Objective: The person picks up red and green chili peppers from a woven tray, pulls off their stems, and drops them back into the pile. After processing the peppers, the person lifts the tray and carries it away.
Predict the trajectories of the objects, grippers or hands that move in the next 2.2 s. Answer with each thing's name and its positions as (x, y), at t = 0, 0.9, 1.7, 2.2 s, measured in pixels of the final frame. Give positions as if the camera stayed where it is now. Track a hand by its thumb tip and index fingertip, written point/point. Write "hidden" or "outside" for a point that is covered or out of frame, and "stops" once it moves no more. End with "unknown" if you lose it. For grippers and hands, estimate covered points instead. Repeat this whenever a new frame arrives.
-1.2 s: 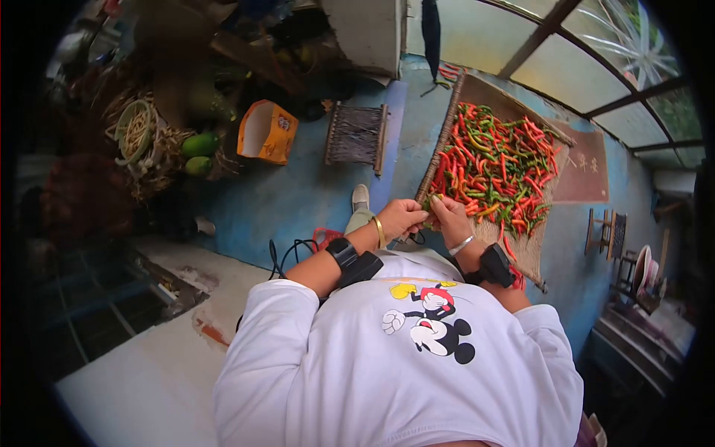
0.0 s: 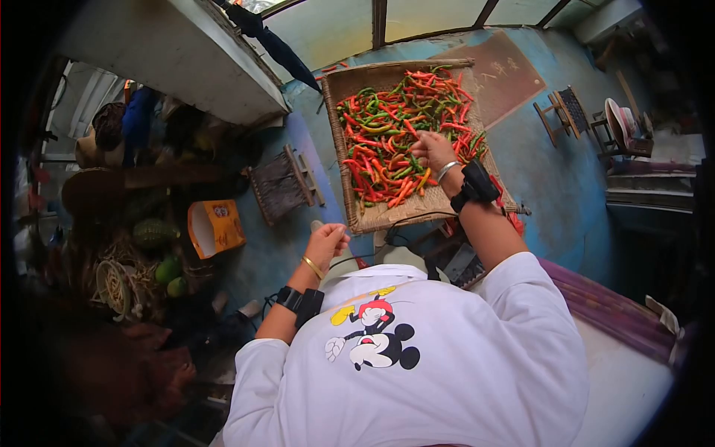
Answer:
left hand: (342, 227)/(345, 231) (340, 241)/(340, 242) (317, 257)/(314, 253) (292, 271)/(291, 266)
right hand: (424, 132)/(418, 135) (412, 227)/(409, 230) (410, 250)/(408, 253) (379, 247)/(377, 250)

